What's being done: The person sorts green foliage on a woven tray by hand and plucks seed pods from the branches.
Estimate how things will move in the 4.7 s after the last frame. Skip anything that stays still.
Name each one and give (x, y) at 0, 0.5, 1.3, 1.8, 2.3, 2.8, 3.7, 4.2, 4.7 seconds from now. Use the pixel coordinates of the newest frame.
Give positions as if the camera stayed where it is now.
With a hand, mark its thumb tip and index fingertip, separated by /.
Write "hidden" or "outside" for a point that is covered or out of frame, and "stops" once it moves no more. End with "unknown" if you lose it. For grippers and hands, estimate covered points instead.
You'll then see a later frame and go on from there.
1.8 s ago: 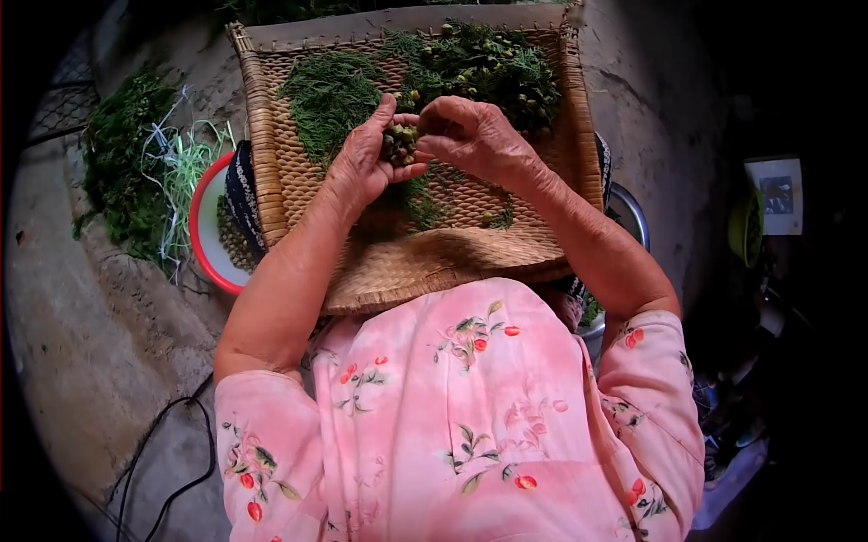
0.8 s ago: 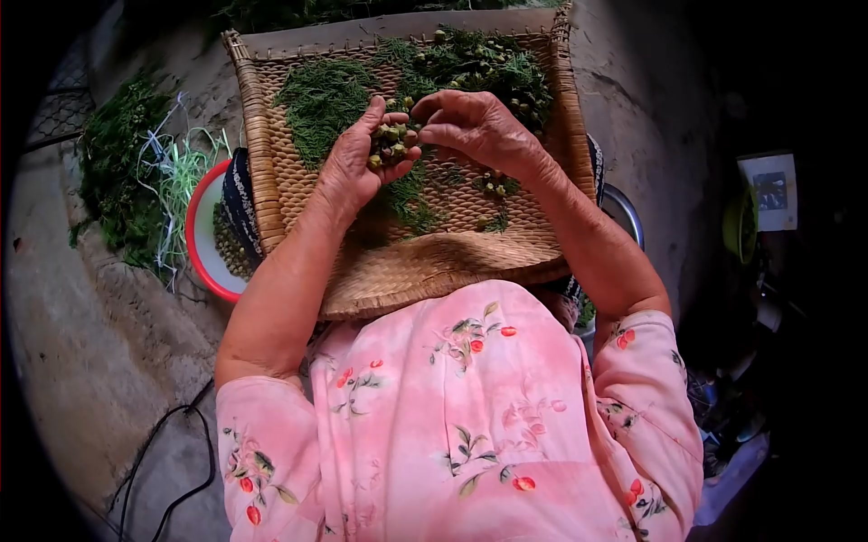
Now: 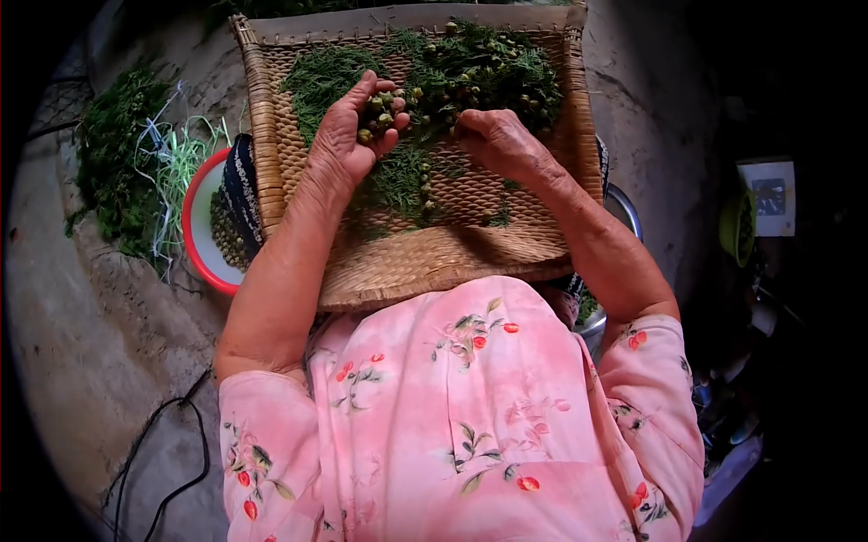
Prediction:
handful of green seed pods: (378, 115) (326, 96) (350, 112) (347, 110) (360, 115) (366, 117) (394, 132) (390, 119) hidden
left hand: (370, 71)/(389, 88) (307, 61)/(332, 64) (335, 66)/(361, 79) (334, 67)/(353, 78) (352, 71)/(371, 84) (361, 76)/(377, 87) (384, 81)/(405, 106) (375, 75)/(398, 92) (382, 87)/(383, 86)
right hand: (465, 139)/(463, 133) (424, 176)/(426, 160) (394, 106)/(390, 101) (404, 139)/(394, 126) (431, 206)/(432, 185) (476, 190)/(469, 184) (441, 139)/(436, 122) (413, 92)/(402, 83) (395, 86)/(372, 95)

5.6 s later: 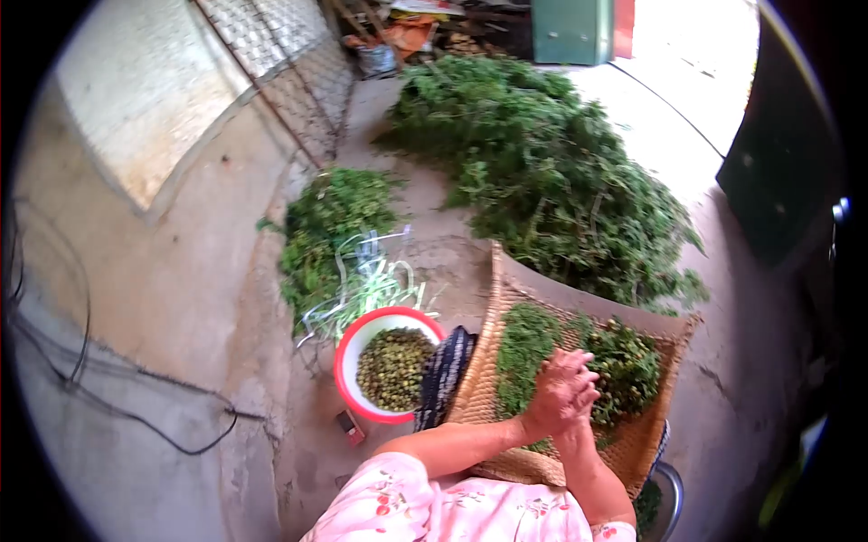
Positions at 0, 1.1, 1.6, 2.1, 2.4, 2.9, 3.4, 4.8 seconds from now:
clump of green foliage sprigs: hidden hidden hidden hidden (573, 378) (548, 407) (546, 409) (538, 409)
left hand: (595, 392)/(594, 374) (574, 361)/(573, 342) (577, 367)/(575, 347) (568, 365)/(563, 353) (557, 362)/(551, 349) (549, 359)/(552, 353) (540, 375)/(547, 362) (542, 351)/(542, 357)
right hand: (585, 365)/(564, 362) (719, 465)/(717, 452) (678, 504)/(673, 507) (714, 367)/(716, 354) (568, 386)/(576, 354) (538, 437)/(542, 431) (567, 395)/(561, 385) (552, 395)/(552, 389)

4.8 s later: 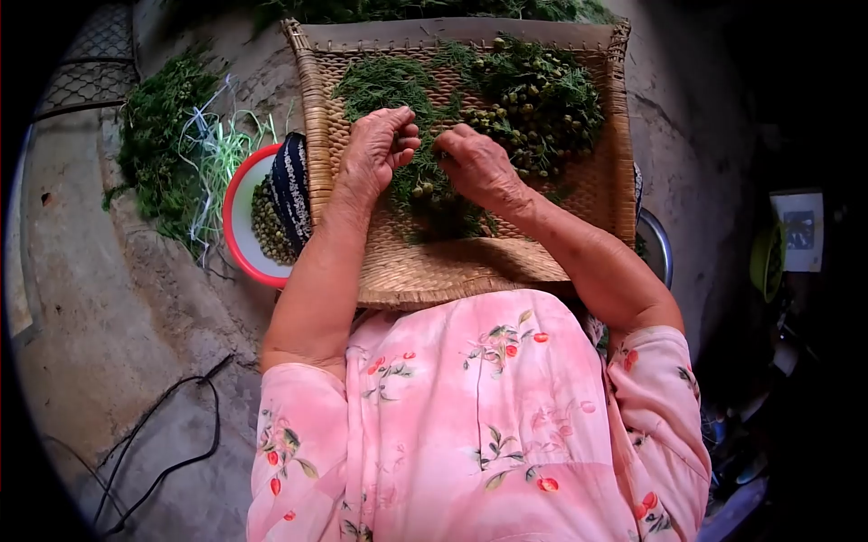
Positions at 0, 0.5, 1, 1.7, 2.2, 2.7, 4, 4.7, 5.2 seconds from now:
handful of green seed pods: hidden (393, 139) hidden hidden (396, 126) (419, 148) (430, 155) (434, 153) (433, 148)
clump of green foliage sprigs: (434, 187) (432, 193) (431, 194) (435, 196) (427, 189) (454, 208) (454, 208) (454, 208) (464, 208)
left hand: (404, 107)/(409, 114) (393, 96)/(404, 113) (430, 118)/(427, 133) (434, 121)/(427, 129) (384, 96)/(398, 111) (423, 123)/(429, 123) (429, 112)/(440, 129) (433, 113)/(444, 133) (431, 109)/(444, 125)
right hand: (448, 158)/(444, 150) (434, 191)/(434, 185) (434, 191)/(438, 181) (434, 163)/(435, 155) (439, 205)/(440, 195) (452, 127)/(445, 122) (450, 150)/(449, 141) (476, 171)/(472, 163) (507, 215)/(499, 211)

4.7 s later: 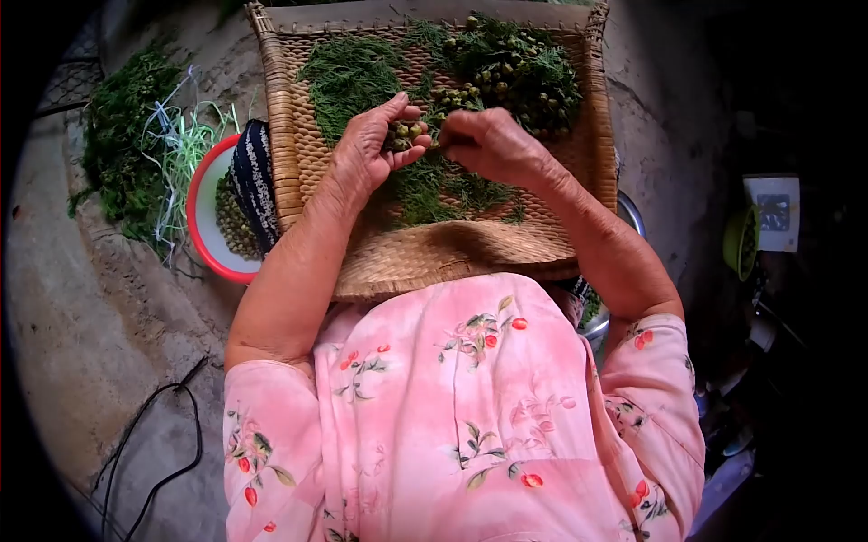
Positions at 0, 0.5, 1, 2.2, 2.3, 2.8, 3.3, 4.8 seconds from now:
handful of green seed pods: (404, 134) (403, 129) (408, 133) (420, 141) (420, 142) (432, 154) (400, 126) (387, 119)
left hand: (403, 92)/(415, 113) (401, 88)/(415, 104) (410, 99)/(420, 111) (411, 92)/(436, 120) (408, 91)/(434, 120) (429, 100)/(448, 137) (391, 83)/(410, 103) (380, 80)/(397, 92)
right hand: (449, 151)/(445, 144) (481, 197)/(473, 193) (481, 174)/(473, 171) (479, 160)/(477, 156) (473, 146)/(477, 139) (455, 125)/(456, 121) (479, 163)/(479, 161) (440, 149)/(447, 145)

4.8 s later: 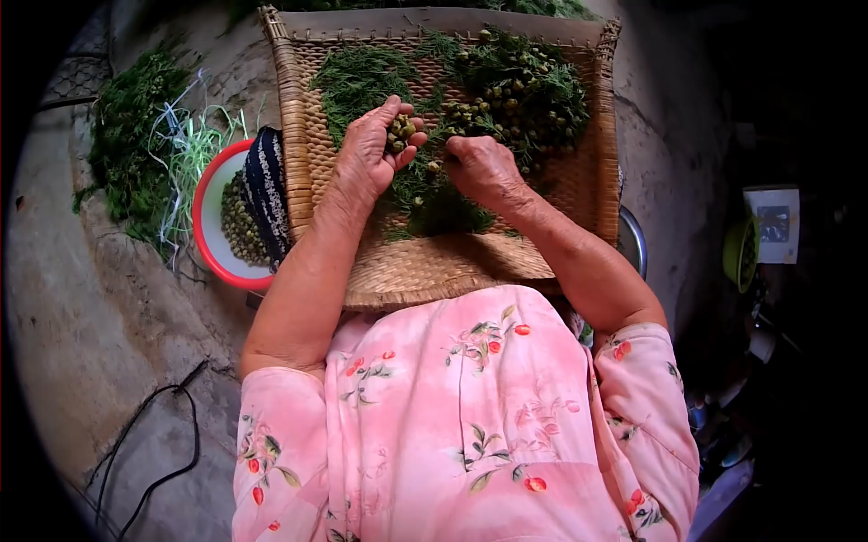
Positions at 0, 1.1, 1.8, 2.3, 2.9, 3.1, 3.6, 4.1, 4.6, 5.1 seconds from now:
handful of green seed pods: (399, 133) (396, 132) (396, 132) (417, 151) (392, 126) (385, 124) (379, 122) (385, 125) (417, 142) (412, 139)
clump of green foliage sprigs: (439, 201) (439, 201) (417, 210) (449, 205) (433, 199) (433, 199) (433, 199) (429, 199) (447, 202) (447, 202)
left hand: (393, 94)/(409, 107) (392, 95)/(406, 106) (391, 96)/(405, 107) (408, 101)/(427, 125) (386, 90)/(398, 101) (380, 88)/(391, 98) (373, 88)/(385, 96) (376, 89)/(391, 99) (405, 93)/(431, 118) (407, 96)/(425, 116)
right hand: (449, 163)/(455, 160) (462, 183)/(462, 180) (423, 203)/(420, 204) (435, 144)/(431, 127) (455, 169)/(449, 154) (435, 167)/(435, 162) (441, 164)/(436, 153) (423, 174)/(425, 160) (448, 119)/(449, 101) (469, 164)/(467, 154)

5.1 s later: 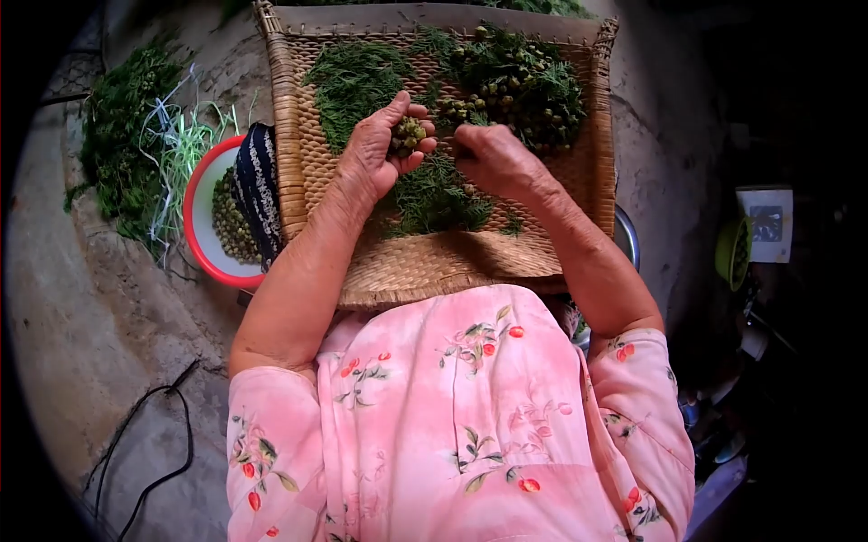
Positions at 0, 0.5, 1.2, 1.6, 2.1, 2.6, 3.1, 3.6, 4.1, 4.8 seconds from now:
left hand: (402, 92)/(420, 112) (399, 96)/(425, 114) (399, 95)/(424, 115) (397, 96)/(421, 114) (408, 96)/(437, 120) (406, 97)/(431, 113) (409, 101)/(434, 119) (399, 99)/(427, 114) (407, 101)/(432, 120) (404, 97)/(426, 114)
right hand: (464, 161)/(462, 151) (470, 143)/(467, 137) (482, 136)/(478, 130) (468, 147)/(460, 137) (434, 136)/(431, 122) (473, 183)/(474, 173) (477, 148)/(471, 139) (464, 160)/(464, 154) (491, 128)/(486, 117) (495, 151)/(485, 129)

